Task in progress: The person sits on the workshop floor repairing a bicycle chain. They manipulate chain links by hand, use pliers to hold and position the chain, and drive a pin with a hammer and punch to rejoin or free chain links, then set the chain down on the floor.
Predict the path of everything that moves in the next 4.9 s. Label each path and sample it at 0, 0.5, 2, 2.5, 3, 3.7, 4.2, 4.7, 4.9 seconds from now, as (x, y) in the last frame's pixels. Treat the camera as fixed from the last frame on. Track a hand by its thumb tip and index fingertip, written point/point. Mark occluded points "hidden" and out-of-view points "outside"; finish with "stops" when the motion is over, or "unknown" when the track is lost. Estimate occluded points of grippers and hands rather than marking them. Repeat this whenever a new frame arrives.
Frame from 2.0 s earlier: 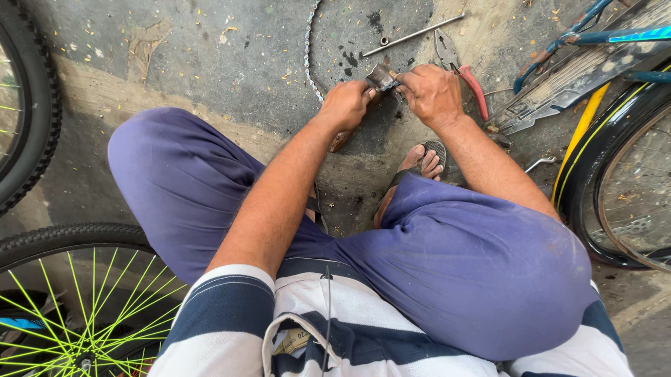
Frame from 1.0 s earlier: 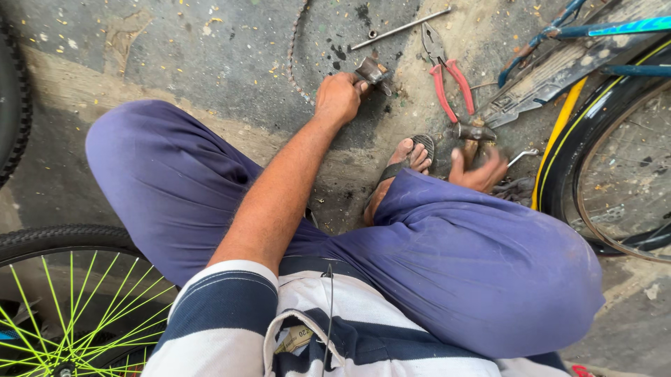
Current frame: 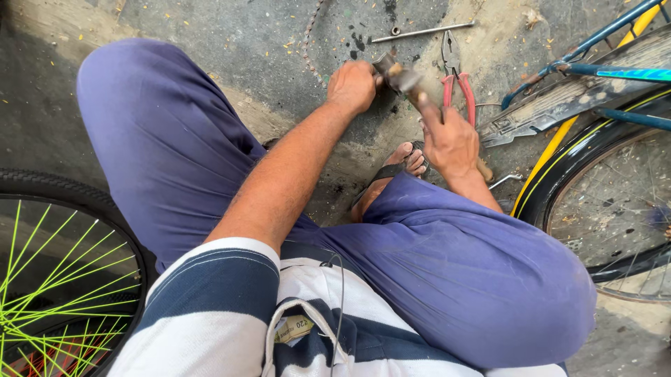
hammer with long wooden handle: (421, 102) (448, 88) (464, 110) (464, 110) (446, 98) (435, 99) (447, 105) (471, 105) (437, 79)
hammer with short reddish-brown handle: (383, 70) (385, 74) (379, 74) (379, 74) (382, 74) (381, 74) (383, 77) (385, 81) (376, 101)
small metal nut: (395, 31) (395, 31) (395, 83) (393, 83) (445, 26) stops
right hand: (427, 123)/(428, 94) (438, 117)/(452, 89) (396, 91)/(403, 71) (391, 92)/(403, 65) (438, 109)/(461, 92) (425, 114)/(444, 88) (431, 122)/(448, 101) (447, 112)/(464, 84) (430, 99)/(451, 68)

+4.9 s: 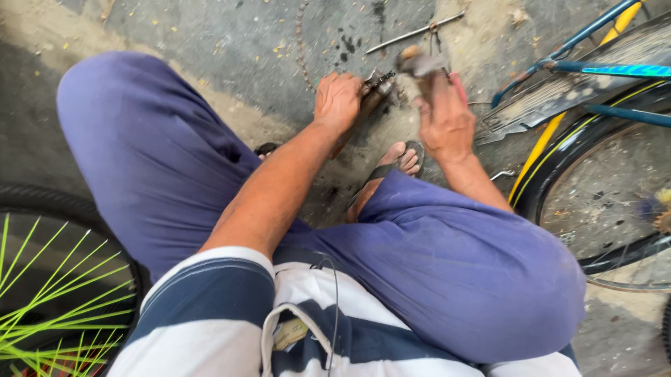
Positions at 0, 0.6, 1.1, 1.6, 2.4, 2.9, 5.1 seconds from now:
bicycle chain: (300, 52) (311, 64) (309, 68) (322, 65) (326, 63) (323, 50) outside
hammer with long wooden handle: (427, 80) (425, 106) (410, 113) (435, 115) (447, 119) (448, 134) (463, 150)
hammer with short reddish-brown handle: (367, 103) (362, 107) (360, 118) (388, 98) (390, 98) (376, 130) (419, 127)
small metal nut: (432, 26) (432, 26) (432, 26) (432, 26) (432, 26) (432, 26) (431, 10)
left hand: (367, 89)/(362, 90) (373, 98)/(370, 96) (373, 99)/(372, 96) (387, 108)/(383, 105) (377, 105)/(379, 105) (385, 108)/(388, 101) outside
right hand: (421, 100)/(440, 69) (416, 120)/(437, 94) (411, 124)/(418, 99) (425, 131)/(449, 107) (433, 130)/(445, 109) (439, 144)/(459, 121) (435, 28)/(421, 16)

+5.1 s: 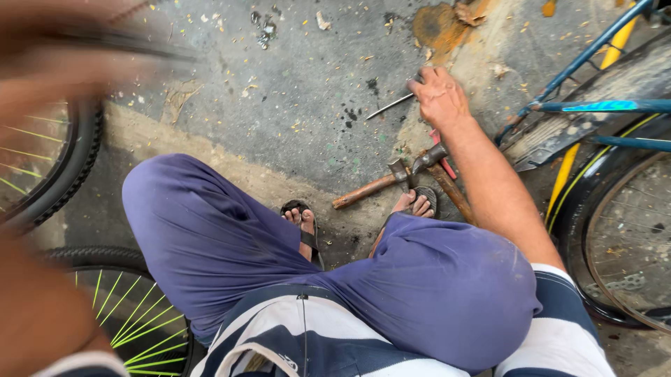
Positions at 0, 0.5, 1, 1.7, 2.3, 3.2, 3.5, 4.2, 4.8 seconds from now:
bicycle chain: (131, 13) (299, 72) (287, 75) (367, 156) (361, 156) (361, 154) (361, 153) (338, 135) (337, 133)
hammer with short reddish-brown handle: (371, 187) (371, 187) (371, 187) (371, 187) (371, 187) (371, 187) (371, 181) (338, 152) (331, 148)
small metal nut: (417, 80) (396, 136) hidden hidden hidden hidden hidden hidden hidden
left hand: (204, 72)/(195, 33) (387, 139)/(390, 133) (406, 100)/(406, 76) (389, 176)/(387, 171) (390, 179)/(386, 175) (388, 179)/(382, 176) (382, 175)/(378, 170) (368, 153)/(363, 150) (373, 151)/(369, 150)
right hand: (426, 92)/(412, 84) (397, 144)/(400, 125) (450, 101)/(457, 91) (405, 189)/(406, 181) (417, 187)/(420, 176) (414, 188)/(416, 180) (401, 190)/(407, 181) (388, 161)/(385, 154) (391, 151)/(389, 140)

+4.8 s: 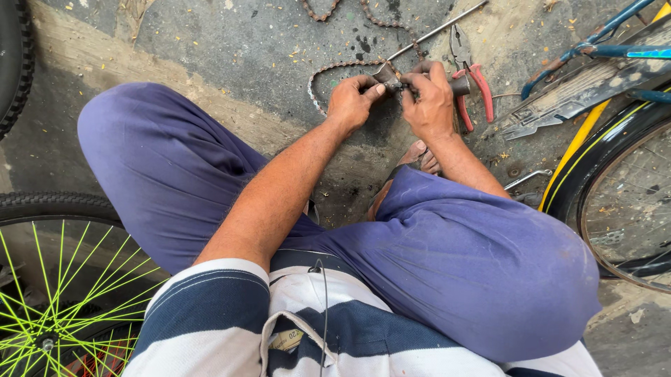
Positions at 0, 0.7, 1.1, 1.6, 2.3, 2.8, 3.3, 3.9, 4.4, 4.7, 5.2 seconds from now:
bicycle chain: (344, 64) (343, 63) (343, 62) (344, 63) (342, 63) (342, 64) (343, 62) (344, 60) (345, 57) (346, 52) (349, 50)
hammer with long wooden handle: (458, 90) (458, 90) (458, 90) (458, 90) (458, 90) (458, 90) (458, 90) (453, 113) (430, 102) (464, 101) (488, 144)
hammer with short reddish-brown handle: (384, 76) (386, 77) (384, 78) (387, 78) (383, 81) (385, 82) (389, 80) (368, 94) (368, 104) (368, 96) (379, 93)
small metal nut: hidden (405, 87) (399, 84) (398, 86) (396, 86) (393, 84) (398, 112) (404, 144) stops
left hand: (384, 89)/(378, 87) (381, 92)/(373, 90) (381, 92)/(373, 90) (381, 91)/(374, 88) (381, 92)/(374, 89) (380, 92)/(373, 89) (380, 92)/(373, 89) (384, 89)/(377, 86) (383, 89)/(374, 86) (378, 92)/(372, 86) (386, 107)/(383, 97)
right hand: (407, 90)/(406, 76) (412, 91)/(404, 72) (397, 91)/(399, 74) (395, 95)/(398, 78) (391, 96)/(398, 78) (395, 92)/(397, 79) (400, 93)/(409, 79) (448, 129)/(466, 110) (428, 120)/(443, 94) (457, 120)/(478, 95) (423, 102)/(418, 79)

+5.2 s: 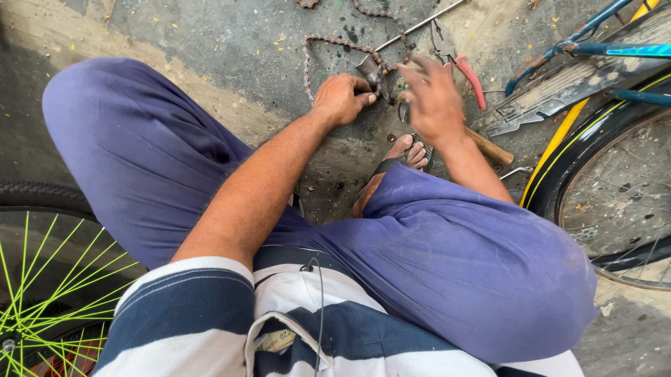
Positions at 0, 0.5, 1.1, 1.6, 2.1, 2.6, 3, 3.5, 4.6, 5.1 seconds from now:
hammer with long wooden handle: (472, 138) (472, 138) (444, 120) (399, 118) (441, 110) (470, 128) (470, 128) (470, 128) (470, 128) (463, 122)
small metal nut: (390, 137) (390, 137) (390, 137) (390, 137) (390, 137) (390, 137) (390, 137) (390, 137) (392, 70) (385, 78)
left hand: (373, 99)/(370, 90) (366, 78)/(360, 79) (365, 73)/(356, 80) (368, 71)/(360, 78) (370, 75)/(360, 79) (375, 77)/(363, 85) (374, 84)/(368, 79) (378, 80)/(373, 77) stops
right hand: (411, 95)/(407, 72) (398, 84)/(393, 76) (416, 122)/(441, 99) (409, 134)/(413, 112) (439, 127)/(453, 108) (399, 107)/(408, 84) (396, 77)/(396, 64) (392, 116)/(397, 110) (392, 81)/(400, 48) (433, 122)/(457, 99)

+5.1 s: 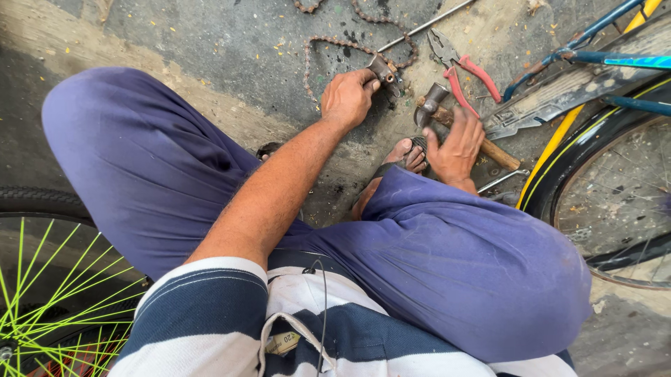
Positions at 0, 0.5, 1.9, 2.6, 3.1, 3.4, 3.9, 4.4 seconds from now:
hammer with long wooden handle: (461, 127) (437, 100) (428, 95) (465, 111) (436, 94) (409, 99) (428, 85) (432, 100)
right hand: (432, 127)/(455, 104) (427, 118)/(440, 93) (423, 112)/(443, 86) (425, 113)/(435, 85) (430, 112)/(452, 83) (412, 113)/(421, 81) (424, 107)/(439, 80) (428, 116)/(447, 89)

